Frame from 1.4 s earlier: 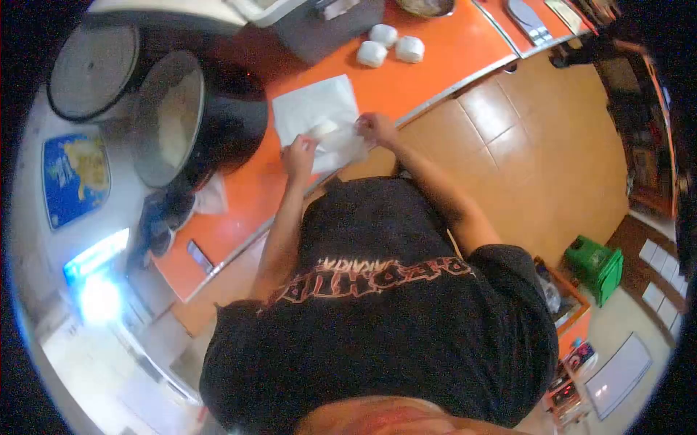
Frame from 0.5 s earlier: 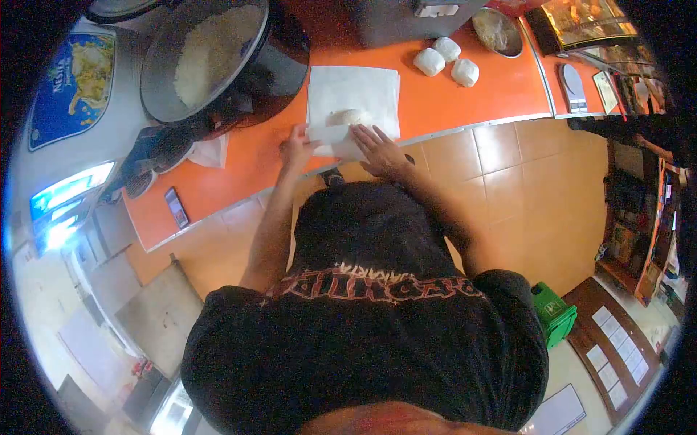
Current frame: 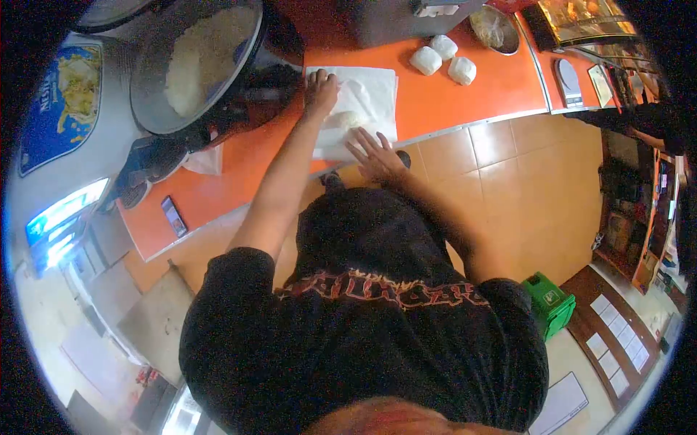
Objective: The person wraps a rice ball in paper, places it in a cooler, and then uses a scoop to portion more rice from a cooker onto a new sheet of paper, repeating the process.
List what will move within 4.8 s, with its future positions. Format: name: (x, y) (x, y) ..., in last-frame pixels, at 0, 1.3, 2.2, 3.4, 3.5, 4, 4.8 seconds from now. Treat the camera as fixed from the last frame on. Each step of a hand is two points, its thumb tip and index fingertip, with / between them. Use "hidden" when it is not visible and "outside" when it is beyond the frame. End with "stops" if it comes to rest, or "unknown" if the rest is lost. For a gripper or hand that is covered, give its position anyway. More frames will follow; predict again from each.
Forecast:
rice ball in white paper: (346, 121) (349, 135) (349, 131) (349, 131) (346, 128) (314, 128) outside
left hand: (336, 87)/(335, 77) (340, 151)/(340, 142) (331, 133)/(327, 126) (332, 133)/(324, 127) (331, 134)/(323, 126) (302, 138)/(295, 122) (325, 129)/(306, 109)
right hand: (361, 167)/(349, 142) (350, 137)/(352, 133) (370, 133)/(375, 125) (368, 129)/(372, 126) (362, 122)/(361, 120) (325, 125)/(324, 118) outside

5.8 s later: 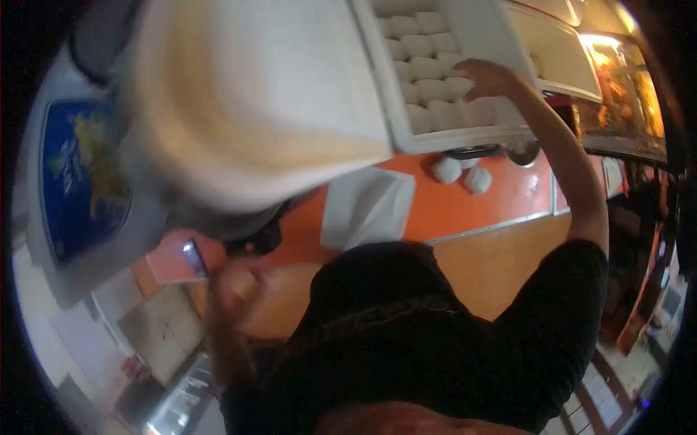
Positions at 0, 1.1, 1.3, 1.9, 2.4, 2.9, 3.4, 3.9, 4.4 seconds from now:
blue plastic rice scoop: hidden (266, 153) (258, 162) (250, 166) (239, 160) (215, 173) (248, 159) stops
left hand: (257, 276)/(252, 262) (234, 180)/(233, 157) (227, 194)/(221, 172) (220, 202)/(215, 181) (209, 201)/(207, 180) (199, 228)/(185, 211) (326, 263)/(324, 254) (350, 208)/(363, 222) (352, 214)/(349, 217)
right hand: (466, 93)/(454, 68) (334, 209)/(323, 203) (330, 207)/(325, 205) (384, 230)/(382, 227) (414, 229)/(416, 221) (371, 242)/(373, 231) (376, 243)/(376, 238) (374, 245)/(371, 244) (365, 250)/(372, 238)

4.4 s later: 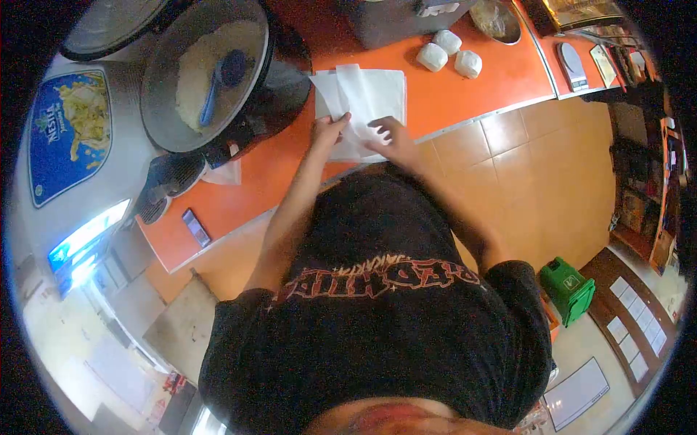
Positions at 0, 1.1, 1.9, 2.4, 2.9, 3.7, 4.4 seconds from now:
blue plastic rice scoop: (227, 76) (227, 76) (227, 76) (228, 76) (225, 42) (244, 96) (242, 77)
white wrapping paper sheet: (351, 111) (357, 115) (381, 108) (380, 103) stops
left hand: (347, 115)/(345, 122) (325, 116)/(312, 114) (346, 137)/(339, 130) (209, 84)/(205, 79) (214, 58)/(214, 49) (232, 104)/(228, 109) (227, 84)/(222, 77)
right hand: (368, 138)/(373, 126) (390, 126)/(401, 127) (394, 126)/(388, 99) (363, 116)/(357, 82) (257, 86)/(272, 13) (264, 94)/(274, 18) (268, 91)/(274, 17)

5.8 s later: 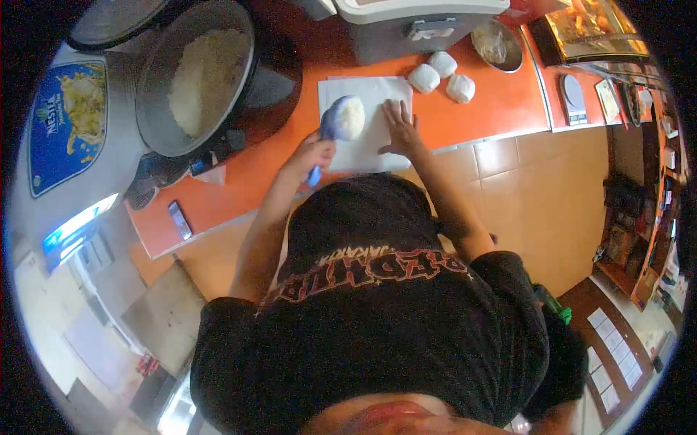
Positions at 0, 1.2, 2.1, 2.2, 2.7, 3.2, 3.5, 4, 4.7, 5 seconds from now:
blue plastic rice scoop: (337, 126) (172, 82) (185, 89) stops
white wrapping paper sheet: (366, 123) (366, 123) (365, 123) (364, 124) (365, 124) (365, 125) (362, 122) (365, 123) (364, 142) (370, 144)
rice ball: (350, 116) (366, 127) (366, 127) (366, 127) (368, 132) (365, 132) (364, 131) (364, 131) hidden hidden
left hand: (334, 142)/(332, 141) (202, 104)/(167, 110) (357, 146)/(357, 139) (355, 148)/(355, 146) (361, 133)/(350, 132) (360, 135)/(348, 129) (317, 141)/(307, 130) (360, 96)/(358, 83) (353, 149)/(352, 147) (352, 151)/(352, 149)
right hand: (380, 152)/(383, 105) (405, 170)/(397, 154) (407, 138)/(408, 135) (408, 140)/(407, 138) (406, 129)/(408, 127) (366, 174)/(363, 146) (370, 175)/(367, 145) (367, 178)/(364, 148) (368, 178)/(362, 151) (408, 134)/(405, 126)

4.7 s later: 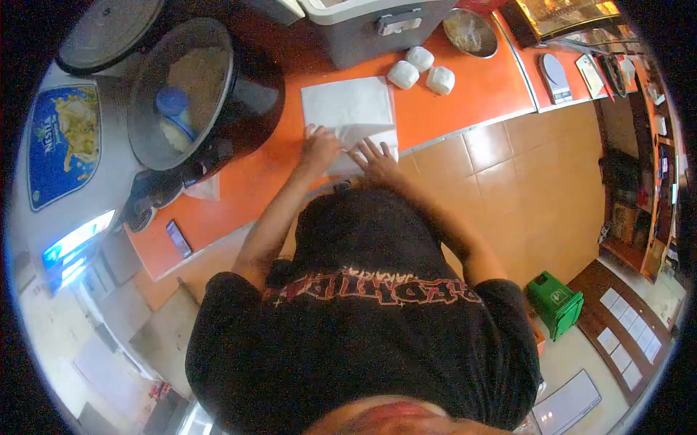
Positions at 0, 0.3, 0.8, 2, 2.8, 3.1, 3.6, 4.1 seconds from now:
white wrapping paper sheet: (351, 144) (356, 145) (349, 147) (352, 141) (351, 144) (352, 142) (349, 135) (335, 135)
rice ball: hidden hidden hidden (352, 138) (350, 141) (352, 141) (349, 136) (334, 136)
left hand: (339, 150)/(339, 148) (338, 152)/(339, 151) (339, 160)/(338, 155) (334, 156)/(335, 149) (335, 148)/(334, 146) (335, 152)/(333, 150) (330, 142)/(324, 139) (330, 145)/(319, 132)
right hand: (358, 178)/(349, 152) (392, 130)/(388, 122) (346, 142)/(349, 138) (370, 148)/(369, 140) (367, 139)/(370, 138) (369, 141)/(370, 139) (364, 133)/(371, 127) (348, 123)/(344, 121)

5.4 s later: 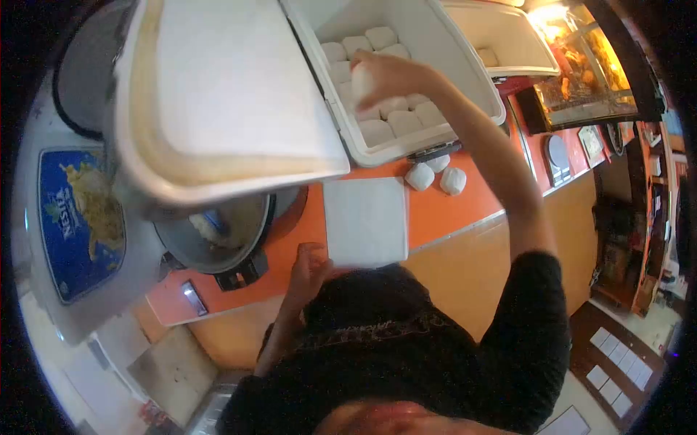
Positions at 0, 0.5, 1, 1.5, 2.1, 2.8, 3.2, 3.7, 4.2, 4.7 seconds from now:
blue plastic rice scoop: (212, 221) (212, 221) (212, 221) (196, 191) (204, 178) (246, 209) (213, 186) (301, 238) (368, 230) (369, 231)
white wrapping paper sheet: (364, 85) (356, 109) (362, 109) (361, 112) (361, 112) (361, 112) (361, 112) hidden hidden hidden
rice ball: (364, 85) (356, 109) (362, 109) (361, 112) (361, 112) (361, 112) (361, 112) hidden hidden hidden
rice ball: hidden hidden hidden hidden hidden (253, 201) (219, 172) (311, 229) (348, 232) (370, 233)
left hand: (331, 260)/(320, 246) (322, 277)/(315, 260) (200, 217)/(197, 209) (210, 209)/(201, 210) (200, 188)/(193, 181) (241, 219)/(238, 229) (214, 202)/(213, 207) (295, 254)/(296, 262) (359, 246)/(354, 241) (357, 247)/(344, 235)
right hand: (362, 112)/(355, 71) (358, 125)/(342, 93) (364, 115)/(337, 91) (415, 235)/(380, 222) (267, 258)/(279, 186) (268, 267)/(274, 190) (283, 251)/(281, 189) (389, 247)/(386, 206) (390, 261)/(388, 215) (391, 259)/(390, 214)

